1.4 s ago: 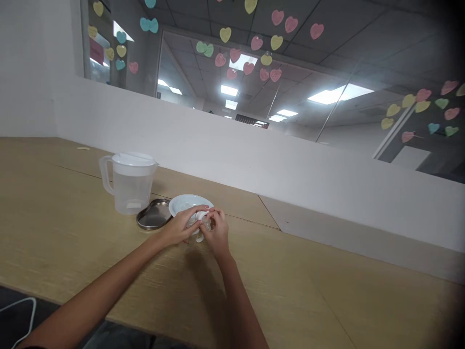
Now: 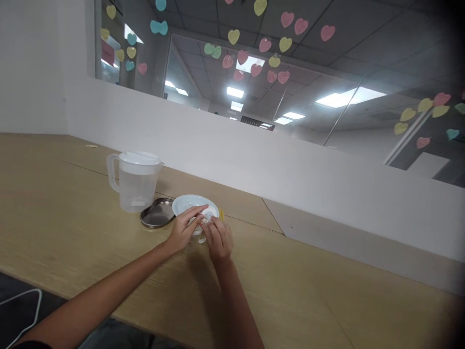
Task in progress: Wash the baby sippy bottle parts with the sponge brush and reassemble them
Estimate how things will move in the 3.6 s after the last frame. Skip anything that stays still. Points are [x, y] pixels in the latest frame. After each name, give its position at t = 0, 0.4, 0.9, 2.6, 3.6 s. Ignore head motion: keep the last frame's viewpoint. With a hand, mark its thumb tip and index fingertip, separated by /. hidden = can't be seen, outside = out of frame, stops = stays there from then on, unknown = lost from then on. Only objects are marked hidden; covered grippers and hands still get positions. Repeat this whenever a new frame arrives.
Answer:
clear plastic pitcher with white lid: [138, 181] [138, 181] [138, 181] [160, 176] [177, 182]
white screw collar ring: [206, 215] [186, 198] [183, 212] [193, 218] [193, 218]
clear silicone nipple: [210, 218] [223, 211] [209, 219] hidden hidden
left hand: [201, 215]/[208, 207] [185, 200]/[188, 194] [185, 212]/[190, 211] [149, 157]/[141, 161] [171, 158]/[166, 161]
right hand: [205, 227]/[206, 223] [224, 219]/[223, 208] [211, 224]/[204, 220] [212, 226]/[206, 228] [212, 226]/[206, 228]

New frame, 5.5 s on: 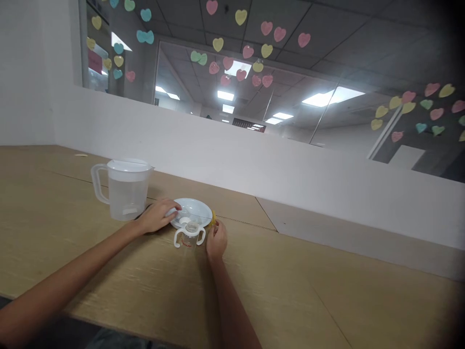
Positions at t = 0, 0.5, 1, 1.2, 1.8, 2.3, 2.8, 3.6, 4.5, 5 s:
yellow sponge brush with green handle: [214, 219] [216, 215] [216, 217] [214, 218] [218, 217] [225, 203] [220, 192] [213, 199] [211, 200] [193, 201]
straw with white weight and clear disc: hidden hidden hidden hidden [195, 217] [193, 205] [199, 194] [163, 201] [146, 215] [146, 215]
clear dome bottle cap: hidden hidden hidden hidden hidden hidden hidden hidden [184, 203] [176, 208]
left hand: [174, 213]/[178, 211] [197, 218]/[195, 222] [195, 222]/[193, 225] [193, 223]/[194, 224] [191, 218]/[195, 218] [197, 207]/[195, 205] [203, 191]/[202, 190] [167, 198]/[165, 199] [186, 208]/[187, 199] [178, 211]/[174, 196]
right hand: [216, 226]/[215, 221] [213, 227]/[210, 218] [213, 225]/[210, 218] [215, 227]/[214, 218] [218, 234]/[214, 236] [222, 225]/[221, 222] [219, 220]/[218, 215] [220, 224]/[219, 219] [219, 223]/[217, 221] [210, 224]/[208, 218]

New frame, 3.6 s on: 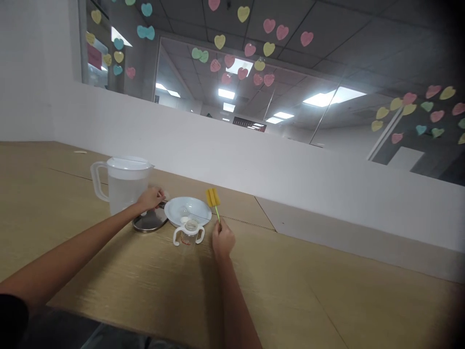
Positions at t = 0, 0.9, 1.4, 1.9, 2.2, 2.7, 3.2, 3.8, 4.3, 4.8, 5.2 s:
yellow sponge brush with green handle: [213, 198] [211, 199] [193, 200] [184, 211] [196, 202] [205, 202] [203, 203] [209, 201] [206, 202] [212, 202] [210, 202]
clear silicone nipple: hidden hidden hidden hidden hidden hidden hidden [198, 214] [185, 205] [159, 207] [159, 208]
straw with white weight and clear disc: [163, 200] [145, 213] stops
clear dome bottle cap: hidden [183, 202] [175, 207] [176, 211] [166, 196] [158, 211] stops
left hand: [166, 196]/[164, 197] [185, 206]/[186, 197] [177, 209]/[174, 194] [176, 213]/[176, 203] [166, 205]/[163, 194] [159, 213]/[159, 203] [185, 212]/[188, 210] [198, 218]/[196, 218] [180, 203]/[182, 201] [156, 206]/[159, 206] [158, 209]/[159, 211]
right hand: [219, 223]/[218, 218] [218, 222]/[216, 220] [209, 223]/[207, 217] [206, 230]/[202, 221] [213, 226]/[211, 217] [217, 225]/[216, 220] [216, 225]/[216, 220] [219, 224]/[218, 220] stops

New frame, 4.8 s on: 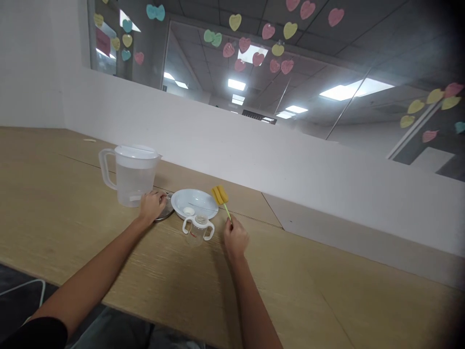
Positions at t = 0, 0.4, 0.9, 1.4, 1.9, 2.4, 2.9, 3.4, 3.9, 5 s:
yellow sponge brush with green handle: [220, 196] [218, 196] [217, 197] [216, 197] [216, 197] [217, 197] [212, 196] [205, 197] [200, 201] [213, 196]
white screw collar ring: [189, 210] [189, 210] [189, 210] [188, 209] [193, 208] [190, 208] [191, 201] [186, 202] [171, 190] [161, 210]
left hand: [164, 197]/[166, 197] [165, 200]/[166, 203] [188, 208]/[188, 210] [191, 212]/[188, 215] [191, 209]/[187, 214] [192, 208]/[191, 208] [192, 205]/[193, 195] [187, 207]/[187, 191] [169, 194]/[171, 185] [192, 219]/[194, 206]
right hand: [229, 220]/[229, 216] [228, 221]/[228, 216] [228, 221]/[227, 217] [227, 221]/[227, 217] [227, 221]/[226, 217] [228, 221]/[226, 218] [225, 220]/[223, 216] [222, 220]/[219, 213] [220, 223]/[217, 216] [228, 222]/[225, 216]

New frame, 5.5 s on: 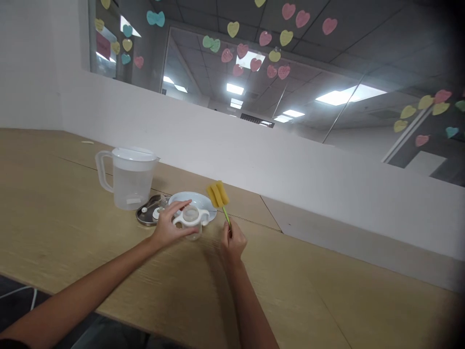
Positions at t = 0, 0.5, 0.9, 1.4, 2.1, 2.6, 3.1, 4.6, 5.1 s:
yellow sponge brush with green handle: [218, 195] [183, 207] [185, 210] [186, 215] [214, 200] [221, 214] [219, 215] [215, 213] [215, 213]
clear sippy bottle with white handles: [191, 220] [164, 200] [165, 198] [172, 202] [155, 193] [189, 225] [196, 235] [191, 236] [191, 236]
straw with white weight and clear disc: [149, 206] [149, 206] [149, 206] [149, 206] [149, 206] [149, 206] [149, 206] [150, 197] [175, 198]
thin wire straw brush: hidden [199, 210] [199, 210] [199, 210] [199, 210] [199, 210] [199, 210] [183, 204] [188, 198]
left hand: [197, 227]/[190, 202] [169, 203]/[175, 191] [175, 207]/[185, 200] [182, 210]/[193, 206] [168, 198]/[176, 189] [194, 227]/[187, 197] [200, 243]/[200, 213] [152, 200]/[155, 198] [175, 198]/[179, 194]
right hand: [228, 224]/[224, 218] [207, 228]/[203, 223] [208, 229]/[204, 222] [203, 227]/[202, 227] [226, 223]/[225, 224] [227, 236]/[227, 225] [214, 235]/[215, 227] [214, 207]/[215, 209] [223, 189]/[222, 189]

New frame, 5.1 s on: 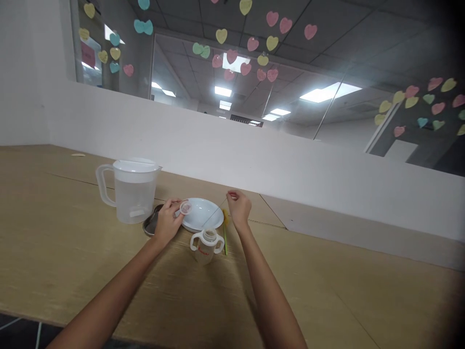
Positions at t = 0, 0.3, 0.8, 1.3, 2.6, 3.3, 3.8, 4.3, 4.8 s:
straw with white weight and clear disc: [184, 208] [189, 213] [189, 217] [190, 217] [194, 220] stops
thin wire straw brush: [214, 212] [217, 203] [204, 209] [202, 209] [201, 215] [196, 216] [198, 216] [200, 216] [205, 215]
left hand: [183, 208]/[187, 203] [189, 215]/[195, 208] [191, 218]/[196, 215] [192, 219]/[196, 216] [195, 221]/[197, 224] [196, 221]/[197, 226] [195, 221]/[196, 226] [193, 221]/[193, 228] [192, 220]/[194, 225]
right hand: [229, 194]/[228, 193] [229, 183]/[233, 176] [214, 195]/[208, 193] [215, 195]/[209, 193] [204, 206]/[197, 208] [198, 210]/[190, 210] [198, 217]/[191, 217] [196, 212]/[192, 212] [202, 204]/[194, 203]

